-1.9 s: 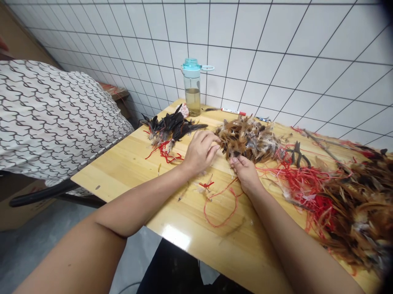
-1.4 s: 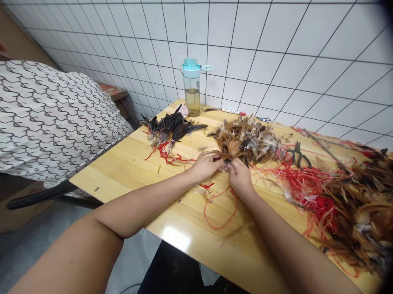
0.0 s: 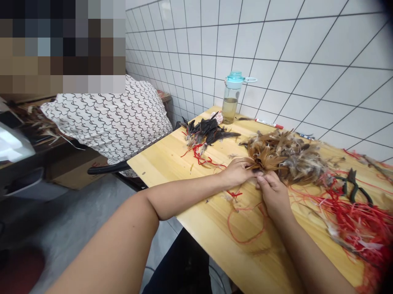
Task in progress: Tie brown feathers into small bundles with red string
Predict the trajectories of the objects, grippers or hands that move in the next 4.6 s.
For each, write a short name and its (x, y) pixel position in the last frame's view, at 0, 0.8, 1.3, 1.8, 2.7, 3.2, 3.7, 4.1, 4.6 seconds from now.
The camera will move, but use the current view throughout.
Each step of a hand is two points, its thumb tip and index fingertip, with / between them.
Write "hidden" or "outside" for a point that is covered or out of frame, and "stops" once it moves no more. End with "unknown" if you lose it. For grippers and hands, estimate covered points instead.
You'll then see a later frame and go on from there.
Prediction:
small bundle of brown feathers: (263, 160) (268, 164) (268, 164) (270, 162) (276, 170) (264, 165) (252, 160) (244, 156) (252, 157)
short red string: (211, 164) (211, 164) (211, 164) (211, 164) (219, 165) (219, 148) (239, 166) (232, 165) (228, 165)
left hand: (270, 175)/(263, 175) (236, 147)/(238, 142) (223, 172)/(224, 173) (239, 221)/(236, 211) (215, 165)/(216, 164) (223, 143)/(222, 142) (237, 163)/(236, 160) (231, 162)/(232, 163) (208, 150)/(210, 151)
right hand: (258, 176)/(259, 188) (263, 173)/(260, 179) (265, 172)/(264, 179) (267, 174)/(264, 179) (271, 176)/(268, 182) unknown

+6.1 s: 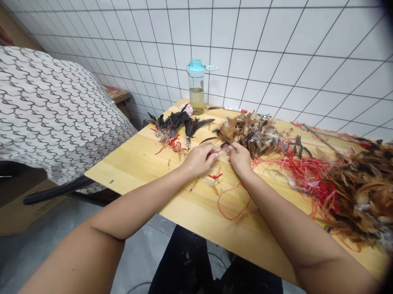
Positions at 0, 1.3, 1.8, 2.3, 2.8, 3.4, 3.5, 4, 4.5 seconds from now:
small bundle of brown feathers: (228, 137) (226, 138) (230, 138) (227, 141) (212, 137) (225, 142) (223, 147) (221, 137) (219, 138)
left hand: (217, 155)/(218, 156) (212, 147)/(212, 146) (217, 156)/(218, 158) (216, 153)/(215, 156) (209, 149)/(210, 151) (219, 159)/(218, 163) (215, 155)/(214, 159) (213, 151)/(212, 155) (213, 151)/(215, 154)
right hand: (229, 147)/(228, 153) (225, 150)/(223, 155) (230, 147)/(228, 153) (221, 155)/(221, 157) (218, 150)/(217, 158) (221, 153)/(221, 156) (220, 158)/(218, 161) (216, 154)/(220, 156) (215, 155)/(220, 155)

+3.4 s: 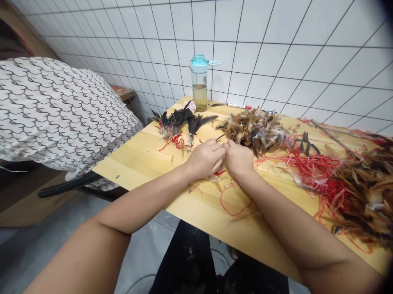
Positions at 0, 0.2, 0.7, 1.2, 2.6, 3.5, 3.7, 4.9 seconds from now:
small bundle of brown feathers: (228, 139) (227, 144) (224, 133) (222, 134) (218, 137) (219, 138) stops
left hand: (223, 155)/(221, 159) (218, 151)/(217, 155) (216, 148)/(215, 152) (216, 147)/(218, 150) (217, 149)/(221, 146) (218, 151)/(218, 150) (220, 150)/(218, 151) (218, 151)/(217, 147)
right hand: (225, 150)/(224, 153) (223, 155)/(222, 158) (219, 150)/(223, 152) (218, 152)/(223, 151) (214, 152)/(218, 152) (215, 155)/(217, 153) (215, 153)/(221, 156) (216, 147)/(219, 152)

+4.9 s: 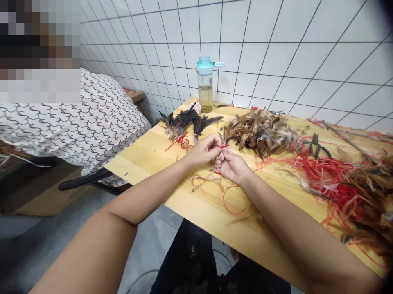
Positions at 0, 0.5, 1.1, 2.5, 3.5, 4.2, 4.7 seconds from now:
small bundle of brown feathers: (225, 139) (225, 140) (226, 140) (218, 131) (227, 144) (226, 149) (226, 149)
left hand: (221, 151)/(220, 148) (223, 149)/(224, 146) (225, 149)/(224, 149) (214, 145)/(219, 145) (219, 154)/(222, 153) (217, 153)/(215, 153) (221, 152)/(217, 151)
right hand: (220, 148)/(223, 153) (219, 151)/(223, 154) (219, 153)/(223, 155) (219, 150)/(221, 152) (222, 154)/(223, 153) (232, 157)/(230, 159) (230, 159)/(232, 159)

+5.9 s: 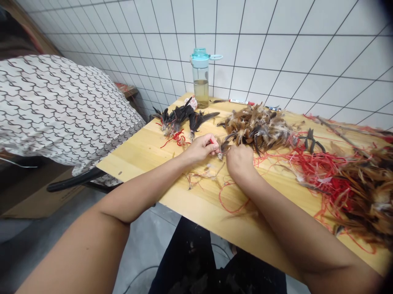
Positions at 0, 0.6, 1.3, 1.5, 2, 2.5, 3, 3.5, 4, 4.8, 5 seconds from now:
small bundle of brown feathers: (225, 145) (224, 142) (223, 141) (220, 135) (215, 137) (227, 133) outside outside outside hidden hidden
short red string: (219, 150) (219, 148) (215, 149) (213, 146) (216, 148) (221, 142) (376, 164) outside outside hidden hidden
left hand: (222, 146)/(216, 148) (218, 146)/(215, 146) (220, 153)/(216, 154) (215, 149)/(214, 150) (221, 148)/(219, 142) (217, 144)/(216, 139) (214, 143)/(212, 141) (216, 149)/(211, 146) (217, 149)/(213, 147) (230, 158)/(232, 158) (241, 163)/(241, 163)
right hand: (232, 152)/(230, 156) (236, 152)/(233, 153) (224, 145)/(222, 154) (217, 150)/(218, 159) (217, 152)/(217, 152) (222, 144)/(222, 149) (375, 172)/(364, 176) outside outside (273, 160)/(267, 153) (272, 160)/(267, 155)

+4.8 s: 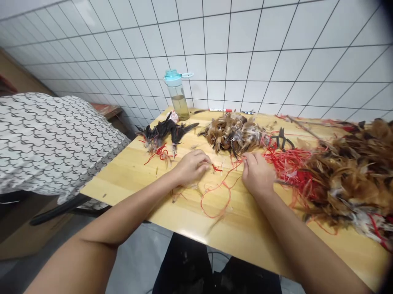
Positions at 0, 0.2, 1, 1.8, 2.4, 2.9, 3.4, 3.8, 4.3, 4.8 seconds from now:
left hand: (208, 166)/(210, 165) (219, 169)/(219, 168) (163, 153)/(163, 150) (189, 148)/(190, 146) (188, 146)/(188, 145) (184, 154)/(185, 156) (220, 143)/(221, 143) (221, 141)/(224, 142) (217, 144)/(218, 142) (214, 145)/(213, 147)
right hand: (246, 162)/(242, 156) (247, 162)/(242, 157) (243, 161)/(243, 162) (238, 166)/(238, 168) (238, 166)/(237, 168) (239, 166)/(238, 168) (239, 166)/(237, 167) (242, 162)/(241, 160) stops

